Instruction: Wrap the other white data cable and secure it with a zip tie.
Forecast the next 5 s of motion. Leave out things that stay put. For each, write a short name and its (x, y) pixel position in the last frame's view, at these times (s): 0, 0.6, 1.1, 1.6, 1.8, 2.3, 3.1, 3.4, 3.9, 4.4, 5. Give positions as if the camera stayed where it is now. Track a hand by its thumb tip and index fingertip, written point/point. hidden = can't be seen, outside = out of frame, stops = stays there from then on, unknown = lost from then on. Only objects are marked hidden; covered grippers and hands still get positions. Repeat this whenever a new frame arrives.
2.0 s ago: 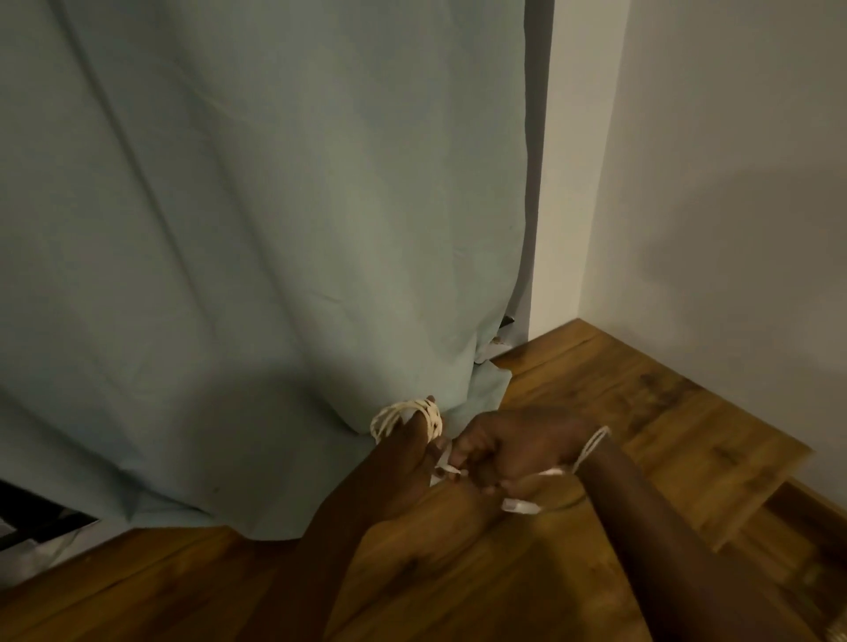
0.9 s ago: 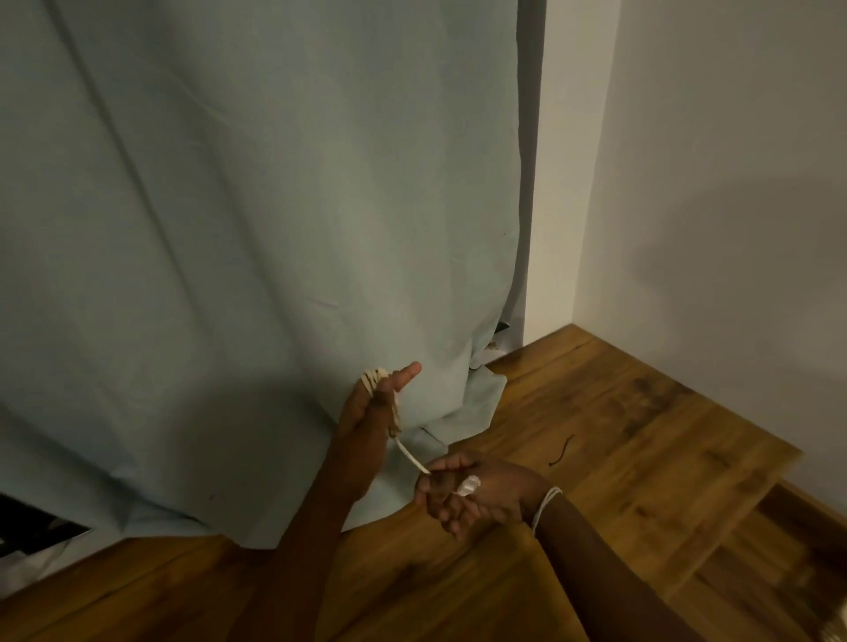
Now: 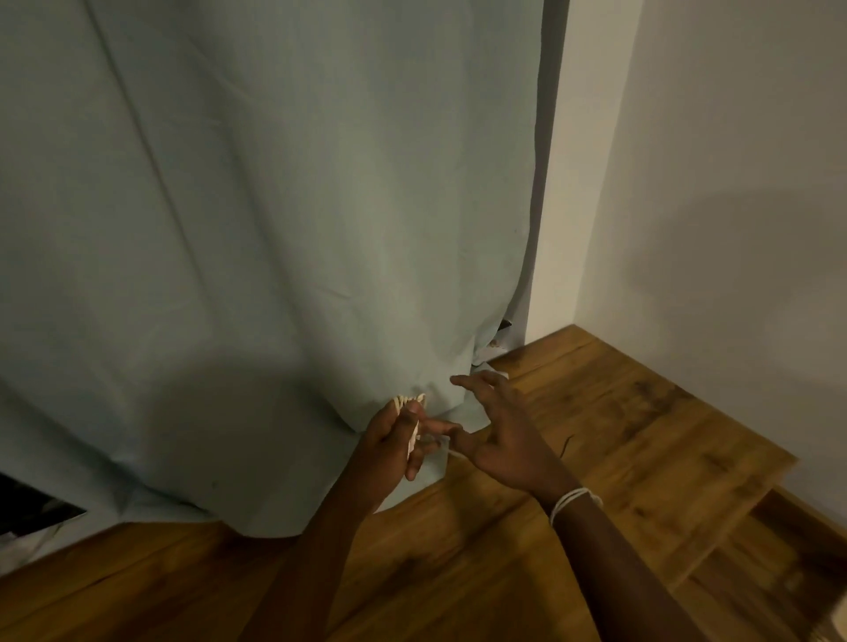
white data cable: (412, 417) (377, 393) (411, 422) (431, 409) (460, 421) (483, 438) (502, 412) (501, 413) (489, 408) (495, 389) (497, 383)
black zip tie: (565, 447) (565, 447) (565, 447) (565, 447) (565, 447) (565, 447) hidden hidden (507, 417) (499, 385) (501, 380)
left hand: (422, 400)/(435, 412) (409, 384)/(421, 391) (419, 384)/(438, 395) (424, 363)/(442, 390) (457, 373)/(473, 402) (482, 400)/(504, 415) (488, 383)/(498, 406) (482, 384)/(498, 408) (468, 373)/(491, 402) (472, 354)/(480, 370) (482, 365)/(501, 374)
right hand: (446, 430)/(451, 378) (418, 452)/(410, 445) (432, 405)/(422, 390) (448, 359)/(421, 353) (476, 369)/(456, 369) (485, 394)/(477, 412) (550, 446)/(562, 443) (554, 450)/(558, 446) (515, 419)/(515, 419) (502, 392)/(497, 396) (509, 384)/(502, 380)

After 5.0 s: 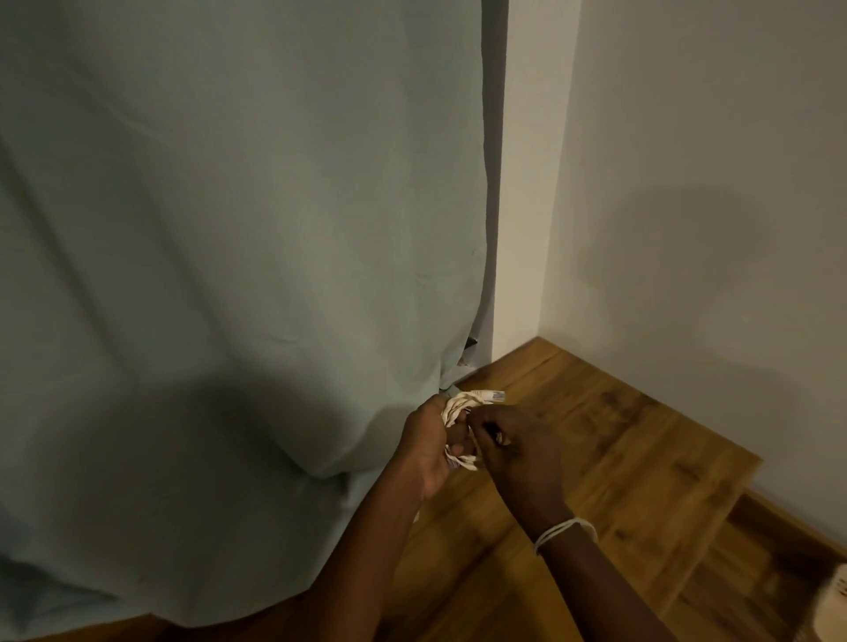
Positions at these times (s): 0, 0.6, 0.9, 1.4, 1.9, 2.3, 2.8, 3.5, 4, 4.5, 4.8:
white data cable: (464, 424) (478, 432) (475, 436) (486, 419) (474, 441) (459, 423) (454, 423) (454, 412) (459, 416) stops
black zip tie: (468, 420) (469, 406) (469, 399) (510, 401) (505, 438) (470, 427) (466, 419) (453, 407) (467, 424) stops
left hand: (447, 404)/(467, 414) (469, 409)/(486, 428) (470, 404)/(479, 413) (500, 395)/(503, 389) (447, 398)/(458, 395) (423, 392)/(436, 402) (417, 395)/(430, 402) (429, 399)/(448, 408) (427, 392)/(446, 402) (433, 395)/(450, 402) (445, 401)/(458, 403)
right hand: (477, 425)/(469, 422) (491, 431)/(480, 434) (488, 433)/(481, 416) (515, 412)/(517, 403) (518, 413)/(521, 402) (490, 438)/(487, 423) (488, 427)/(486, 417) (463, 434)/(457, 428) (485, 429)/(487, 421) (485, 420)/(481, 411) (474, 430)/(471, 426)

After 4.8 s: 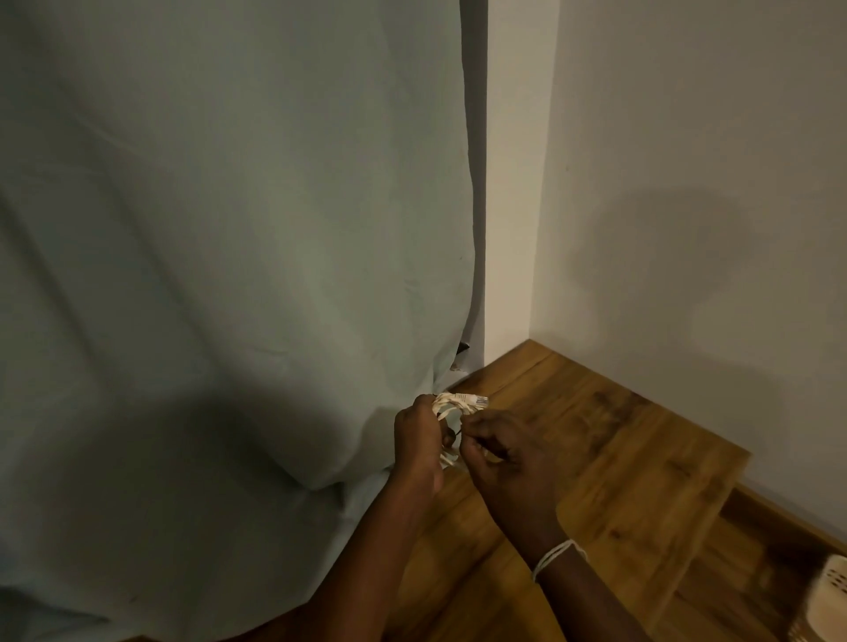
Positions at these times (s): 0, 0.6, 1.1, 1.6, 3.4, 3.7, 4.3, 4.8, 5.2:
white data cable: (454, 421) (460, 422) (477, 443) (494, 459) (474, 431) (483, 444) (491, 430) (477, 446) (484, 448)
black zip tie: (458, 432) (449, 397) (477, 399) (502, 424) (459, 402) (478, 403) (498, 415) (503, 427) (508, 434)
left hand: (436, 407)/(450, 409) (457, 409)/(473, 410) (471, 397)/(484, 397) (486, 420)/(496, 427) (470, 417)/(487, 421) (482, 413)/(496, 408) (490, 414)/(504, 411) (498, 427)/(507, 429) (509, 433)/(513, 435)
right hand: (466, 435)/(462, 431) (465, 433)/(466, 432) (495, 411)/(505, 404) (513, 426)/(517, 417) (487, 437)/(481, 440) (493, 431)/(499, 414) (507, 436)/(503, 429) (515, 436)/(506, 435) (517, 442)/(510, 434)

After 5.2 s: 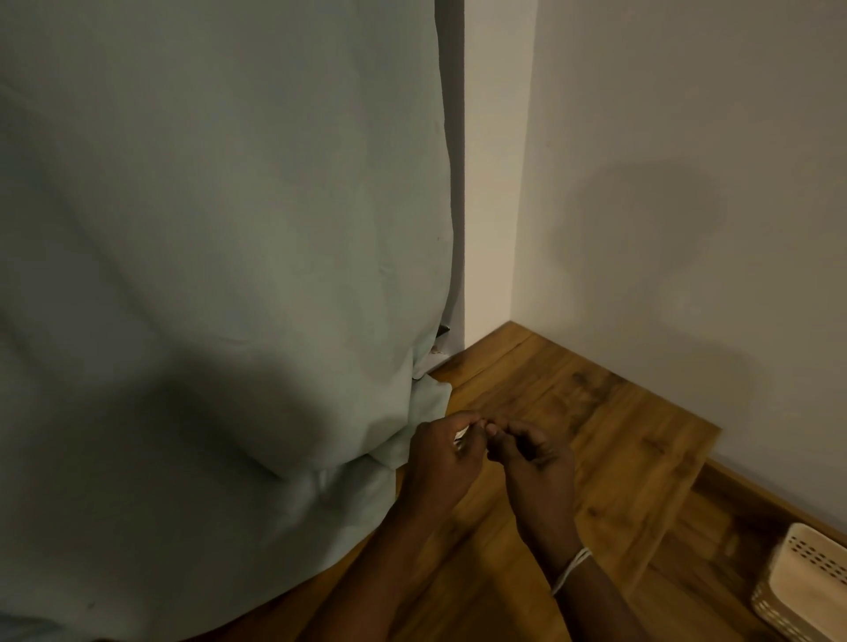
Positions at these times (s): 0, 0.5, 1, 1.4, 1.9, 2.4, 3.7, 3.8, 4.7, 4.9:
white data cable: (461, 436) (468, 449) (476, 469) (471, 475) (476, 466) (472, 458) (482, 388) (483, 386) (486, 378) (488, 377)
black zip tie: (486, 421) (494, 425) (487, 425) (481, 425) (482, 419) hidden (498, 336) (498, 335) (504, 319) (509, 316)
left hand: (486, 420)/(491, 422) (494, 425)/(496, 442) (478, 433)/(490, 432) (475, 422)/(480, 429) (473, 412)/(480, 415) (475, 405)/(482, 408) (484, 328)/(492, 331) (485, 328)/(494, 331) (486, 312)/(493, 310) (490, 309)/(496, 308)
right hand: (494, 429)/(487, 421) (500, 434)/(498, 421) (492, 437)/(482, 427) (488, 432)/(481, 421) (492, 425)/(493, 413) (489, 415)/(488, 404) (504, 343)/(507, 327) (504, 342)/(504, 326) (510, 328)/(518, 304) (515, 326)/(523, 302)

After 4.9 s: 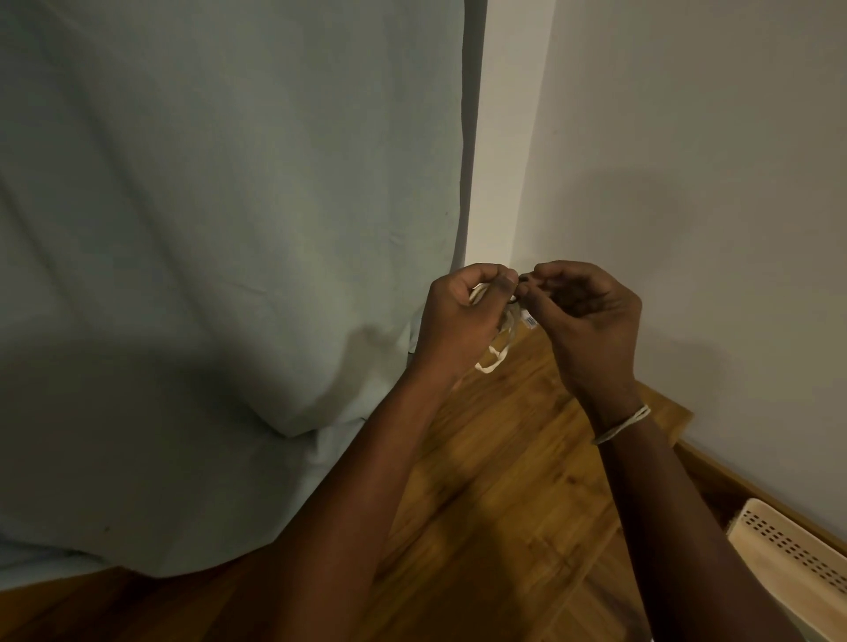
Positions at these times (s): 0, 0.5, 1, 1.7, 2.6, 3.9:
black zip tie: (521, 278) (524, 277) (524, 272) (529, 266) (527, 276) (536, 295)
left hand: (505, 270)/(509, 271) (512, 265)/(515, 264) (511, 262)/(517, 260) (512, 258)/(518, 258) (511, 265)/(518, 269) (524, 286)/(528, 289)
right hand: (526, 287)/(535, 265) (531, 286)/(537, 266) (529, 282)/(533, 261) (535, 276)/(545, 254) (531, 286)/(531, 266) (538, 301)/(541, 284)

